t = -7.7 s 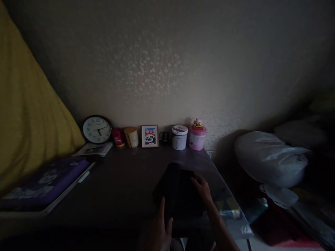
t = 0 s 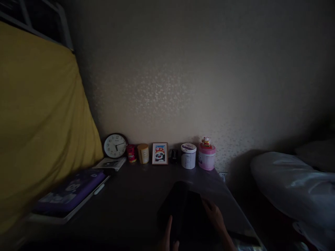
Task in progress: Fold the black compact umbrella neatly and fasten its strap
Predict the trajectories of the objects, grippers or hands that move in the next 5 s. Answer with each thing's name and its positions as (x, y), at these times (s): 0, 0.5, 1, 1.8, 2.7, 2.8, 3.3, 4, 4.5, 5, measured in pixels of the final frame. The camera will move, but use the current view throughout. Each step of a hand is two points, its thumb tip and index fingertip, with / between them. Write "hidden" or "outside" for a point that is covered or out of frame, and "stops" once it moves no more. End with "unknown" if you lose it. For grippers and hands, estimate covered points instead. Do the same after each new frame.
black compact umbrella: (183, 213) (182, 213) (182, 214) (179, 213) (177, 214) (177, 215) (178, 213) (178, 212) (180, 214) (181, 213)
right hand: (204, 202)/(201, 199) (203, 202)/(200, 198) (203, 202)/(200, 198) (194, 206)/(195, 202) (176, 200)/(179, 191) (176, 202)/(179, 192) (175, 204)/(171, 201) (181, 201)/(178, 200) (200, 196)/(197, 193) (202, 199)/(200, 197)

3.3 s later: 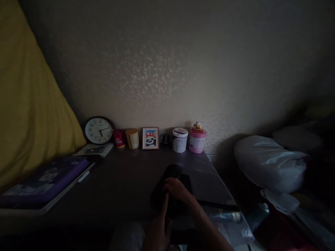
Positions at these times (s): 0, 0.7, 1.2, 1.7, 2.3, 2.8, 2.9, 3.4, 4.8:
left hand: (168, 220)/(165, 196) (167, 217)/(164, 198) (167, 216)/(164, 197) (168, 215)/(165, 196) (167, 215)/(165, 197) (166, 212)/(164, 196) (166, 210)/(163, 194) (166, 213)/(161, 196) (162, 212)/(160, 196)
right hand: (167, 185)/(163, 182) (174, 182)/(170, 182) (191, 177)/(188, 174) (193, 179)/(190, 177) (187, 179)/(186, 178) (182, 178)/(182, 177) (181, 174)/(181, 174) (172, 175)/(174, 168) (186, 174)/(182, 170)

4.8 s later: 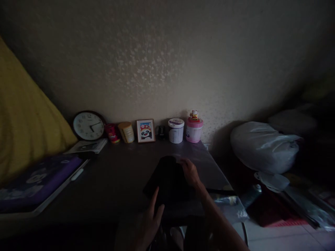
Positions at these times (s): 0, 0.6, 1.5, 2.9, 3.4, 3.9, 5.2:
black compact umbrella: (167, 183) (167, 183) (167, 184) (168, 184) (170, 183) (173, 183) (181, 185)
left hand: (160, 203)/(158, 188) (163, 206)/(161, 188) (164, 205)/(159, 188) (167, 212)/(171, 191) unknown
right hand: (183, 164)/(179, 160) (179, 172)/(176, 168) (185, 183)/(184, 177) (167, 173)/(179, 165) (169, 173)/(179, 165) (171, 174)/(180, 166) (182, 175)/(184, 169)

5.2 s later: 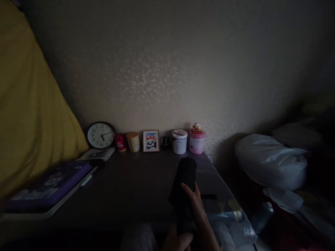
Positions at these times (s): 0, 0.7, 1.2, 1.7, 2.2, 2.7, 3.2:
right hand: (184, 183)/(186, 178) (181, 186)/(188, 182) (189, 186)/(187, 185) stops

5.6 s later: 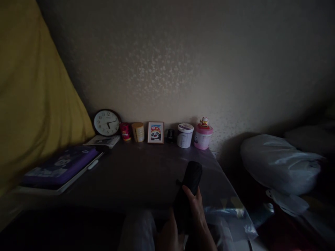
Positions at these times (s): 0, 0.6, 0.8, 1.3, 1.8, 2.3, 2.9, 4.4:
left hand: (182, 232)/(170, 209) (186, 233)/(180, 213) (184, 235)/(176, 209) (188, 237)/(181, 208) unknown
right hand: (186, 186)/(189, 181) (188, 186)/(189, 184) (188, 185)/(190, 182) (193, 186)/(191, 184) (190, 187)/(190, 183) (186, 188)/(186, 182) (183, 186)/(182, 179) (183, 193)/(178, 192)

